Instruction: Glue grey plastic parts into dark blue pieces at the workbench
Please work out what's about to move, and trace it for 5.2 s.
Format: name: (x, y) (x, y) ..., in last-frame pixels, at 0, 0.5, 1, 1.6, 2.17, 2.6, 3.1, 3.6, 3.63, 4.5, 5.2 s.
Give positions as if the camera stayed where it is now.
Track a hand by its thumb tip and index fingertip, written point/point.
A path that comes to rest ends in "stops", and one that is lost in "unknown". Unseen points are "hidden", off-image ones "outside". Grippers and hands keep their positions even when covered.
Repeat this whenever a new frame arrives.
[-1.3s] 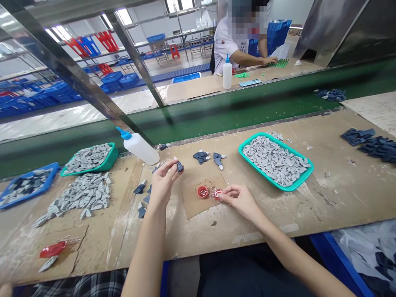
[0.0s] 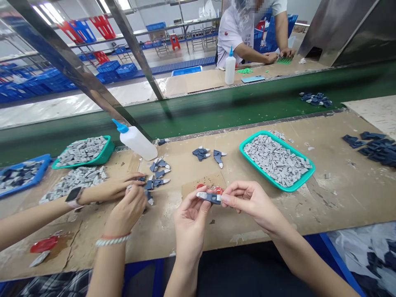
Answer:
dark blue piece with grey tip: (210, 198) (213, 196) (172, 182) (156, 177) stops
dark blue piece with grey tip: hidden hidden hidden hidden (192, 153) (169, 178) (165, 187) (197, 194) (198, 194) (216, 201) (216, 191)
small grey plastic part: hidden hidden hidden hidden (250, 165) (222, 191) (217, 193) (220, 191) (220, 191) (223, 203) hidden
left hand: (210, 201)/(205, 188) (217, 203)/(211, 188) (176, 185)/(170, 173) (171, 167)/(173, 157) (190, 160)/(191, 149) (168, 182)/(169, 172) (166, 187)/(170, 180) (199, 196)/(199, 188) (200, 196)/(200, 188) (220, 207)/(216, 192) (213, 192)/(216, 181)
right hand: (222, 198)/(224, 201) (218, 201)/(226, 197) (267, 151)/(266, 149) (259, 151)/(259, 150) (251, 168)/(248, 165) (222, 191)/(223, 191) (218, 193)/(220, 195) (222, 191)/(223, 186) (222, 192)/(222, 186) (222, 204)/(221, 189) (253, 163)/(249, 165)

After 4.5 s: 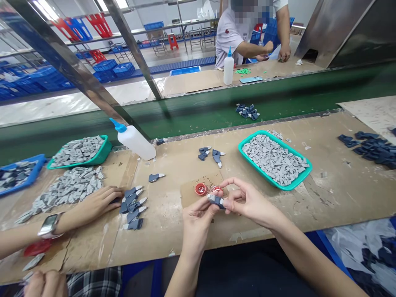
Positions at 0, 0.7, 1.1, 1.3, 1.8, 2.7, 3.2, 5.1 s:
dark blue piece with grey tip: (216, 200) (216, 190) (166, 187) (159, 186) (145, 183) (147, 180) (150, 178) hidden
dark blue piece with grey tip: (202, 156) (202, 156) (202, 156) (202, 156) (202, 156) (202, 156) (202, 155) (151, 178)
bunch of dark blue pieces: (247, 111) (247, 111) (247, 111) (247, 111) (247, 111) (247, 111) (247, 111) (163, 119)
small grey plastic part: hidden hidden hidden hidden (252, 155) (217, 190) (228, 179) hidden
left hand: (219, 206)/(216, 191) (213, 192)/(215, 181) (166, 185)/(165, 178) (156, 186)/(155, 179) (146, 189)/(147, 179) (148, 183)/(146, 175) (209, 158)/(205, 152) (158, 183)/(142, 175)
right hand: (221, 203)/(221, 188) (251, 161)/(248, 164) (261, 155)/(258, 153) (255, 155)/(253, 154) (255, 155)/(250, 155) (217, 190)/(219, 192) (231, 178)/(231, 183) (166, 132)/(174, 126)

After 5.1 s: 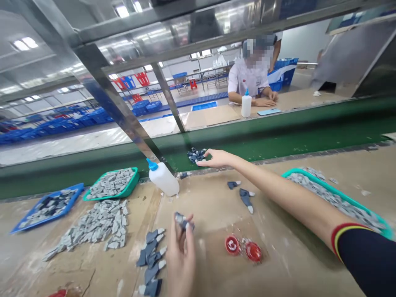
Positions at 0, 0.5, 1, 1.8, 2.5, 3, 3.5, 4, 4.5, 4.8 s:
dark blue piece with grey tip: (183, 221) (179, 238) (174, 254) (176, 252) (180, 253) (182, 240) stops
dark blue piece with grey tip: hidden hidden hidden hidden hidden hidden hidden (221, 198) (213, 199) (211, 207)
bunch of dark blue pieces: (197, 156) (191, 161) (225, 195) (244, 200) stops
small grey plastic part: hidden hidden hidden hidden hidden hidden hidden (289, 247) (264, 250) (261, 250)
right hand: (198, 169)/(204, 160) (186, 163)/(187, 159) (214, 179)/(213, 178) (262, 166)/(260, 163) (303, 183)/(304, 186) (324, 166)/(322, 166) unknown

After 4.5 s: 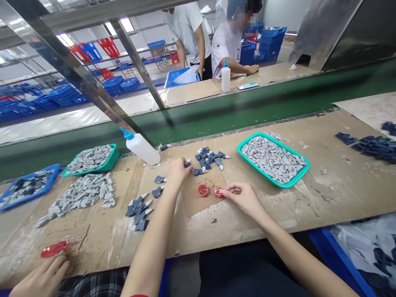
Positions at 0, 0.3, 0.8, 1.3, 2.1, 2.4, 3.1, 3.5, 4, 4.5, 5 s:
dark blue piece with grey tip: (186, 164) (180, 166) (184, 191) (201, 195) (210, 189) (208, 188) (155, 194) (157, 189) (159, 183) stops
dark blue piece with grey tip: (198, 172) (198, 172) (198, 172) (198, 172) (198, 172) (198, 172) (198, 172) (198, 172) (189, 170) (176, 185) (201, 192)
small grey plastic part: (220, 191) (219, 192) (222, 188) (209, 194) hidden hidden hidden hidden hidden hidden hidden
small grey plastic part: hidden hidden hidden hidden hidden hidden hidden (262, 150) (224, 185) (218, 192) (223, 187)
left hand: (191, 167)/(188, 165) (178, 167)/(178, 162) (182, 194)/(181, 186) (201, 196)/(199, 187) (217, 196)/(215, 185) (207, 190)/(205, 175) (157, 196)/(153, 186) (172, 177)/(174, 169) (191, 173)/(190, 165) (175, 185)/(175, 181) (200, 194)/(198, 186)
right hand: (221, 192)/(223, 193) (219, 193)/(221, 194) (223, 188)/(225, 190) (209, 195)/(213, 196) (216, 192)/(221, 198) (246, 166)/(235, 174) (262, 154)/(259, 153) (264, 152)/(263, 152) (225, 187)/(226, 186) (217, 192)/(221, 193) (224, 188)/(226, 190)

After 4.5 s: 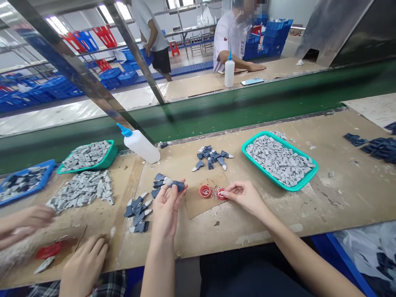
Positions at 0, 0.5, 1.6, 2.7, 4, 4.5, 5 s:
dark blue piece with grey tip: (178, 186) (205, 194) (225, 196) (230, 201) (167, 190) (155, 184) hidden
small grey plastic part: (222, 193) (228, 189) (231, 198) (234, 201) hidden hidden hidden
left hand: (177, 186)/(177, 182) (204, 196)/(202, 188) (226, 202)/(223, 191) (222, 206)/(230, 198) (171, 194)/(166, 179) (181, 173)/(181, 166) (193, 168)/(192, 162)
right hand: (221, 194)/(224, 194) (230, 191)/(231, 192) (231, 199)/(232, 200) (235, 208)/(234, 199) (268, 151)/(268, 148) (270, 150)/(270, 149) (228, 193)/(229, 192)

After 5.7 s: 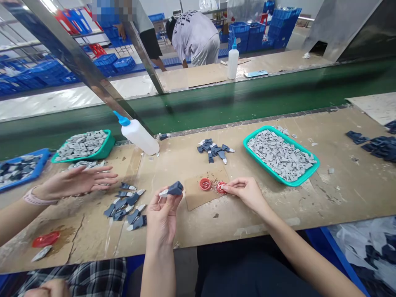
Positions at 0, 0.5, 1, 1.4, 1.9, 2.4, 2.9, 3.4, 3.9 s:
dark blue piece with grey tip: (174, 189) (210, 195) (216, 197) (222, 199) (180, 180) (164, 168) (158, 176) stops
dark blue piece with grey tip: hidden hidden hidden hidden hidden hidden (206, 149) (184, 172) (198, 190)
small grey plastic part: (221, 187) (230, 185) (224, 197) (228, 199) hidden hidden hidden hidden hidden
small grey plastic part: hidden hidden hidden hidden hidden hidden (268, 160) (231, 182) (221, 186)
left hand: (172, 193)/(167, 188) (209, 197)/(204, 185) (218, 201)/(212, 190) (225, 205)/(218, 189) (185, 185)/(174, 171) (168, 172)/(168, 161) (215, 157)/(207, 152) (186, 176)/(178, 166) (198, 194)/(190, 184)
right hand: (223, 188)/(226, 188) (232, 188)/(234, 190) (227, 199)/(230, 198) (225, 202)/(230, 197) (274, 147)/(275, 146) (273, 144)/(273, 146) (269, 160)/(269, 159) (232, 182)/(234, 183) (221, 185)/(226, 187)

